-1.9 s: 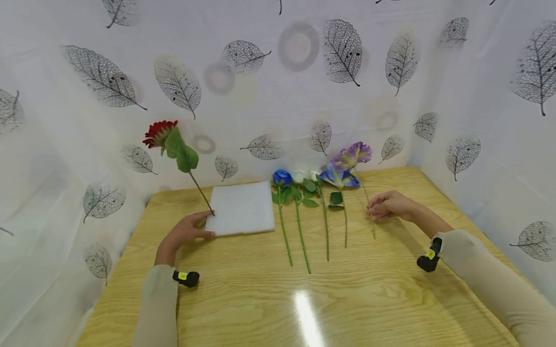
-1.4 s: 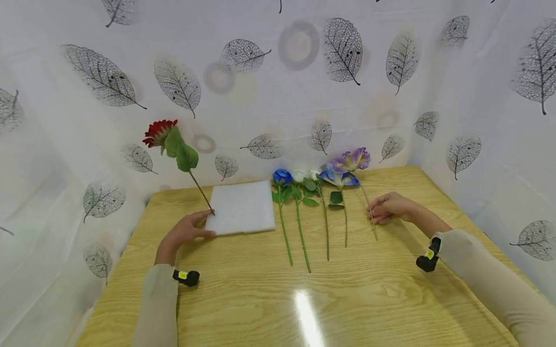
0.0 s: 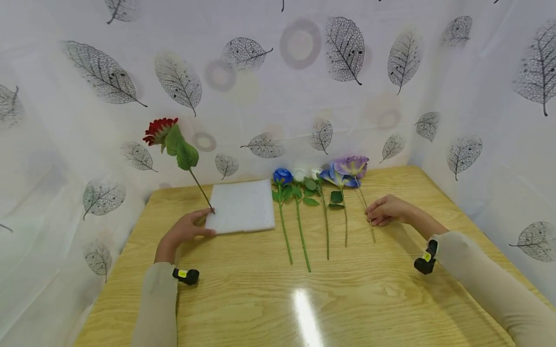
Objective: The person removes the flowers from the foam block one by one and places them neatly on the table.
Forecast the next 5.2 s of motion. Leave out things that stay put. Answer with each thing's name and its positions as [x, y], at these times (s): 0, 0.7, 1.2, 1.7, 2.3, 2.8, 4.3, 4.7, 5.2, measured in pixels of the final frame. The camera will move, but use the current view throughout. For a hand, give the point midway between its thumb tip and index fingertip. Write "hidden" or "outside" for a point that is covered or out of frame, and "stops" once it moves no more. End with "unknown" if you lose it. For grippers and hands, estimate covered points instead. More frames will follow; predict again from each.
right hand: [367, 215] [368, 215] [367, 214] [367, 214] [363, 207] [331, 194] [206, 187] [205, 190] [204, 195]

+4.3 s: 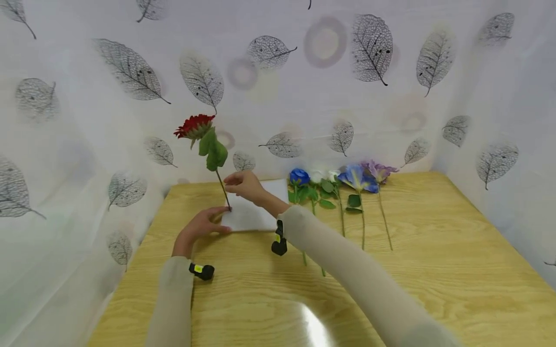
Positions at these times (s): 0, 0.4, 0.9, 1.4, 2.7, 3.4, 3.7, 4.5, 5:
red flower with green leaves: [210, 153] [210, 153] [211, 154] [211, 156] [224, 147] [227, 151] [231, 150] [254, 159] [285, 158]
right hand: [224, 185] [223, 188] [221, 192] [221, 193] [228, 186] [237, 189] [241, 190] [267, 196] [294, 196]

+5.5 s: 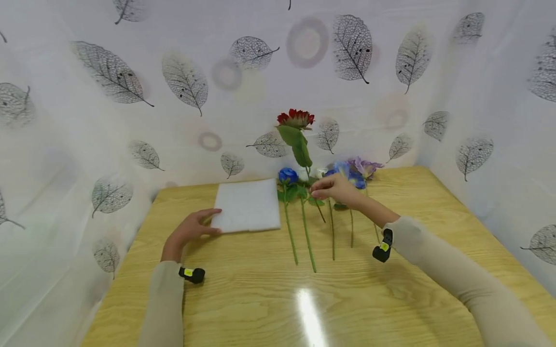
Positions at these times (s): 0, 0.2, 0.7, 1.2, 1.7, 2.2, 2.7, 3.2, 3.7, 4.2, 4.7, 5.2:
red flower with green leaves: [302, 153] [314, 152] [341, 149] [369, 149] [377, 157] [383, 165] [384, 173] [384, 177] [383, 182] [384, 186] stops
right hand: [312, 192] [322, 191] [349, 187] [374, 185] [382, 190] [387, 197] [388, 202] [389, 206] [389, 210] stops

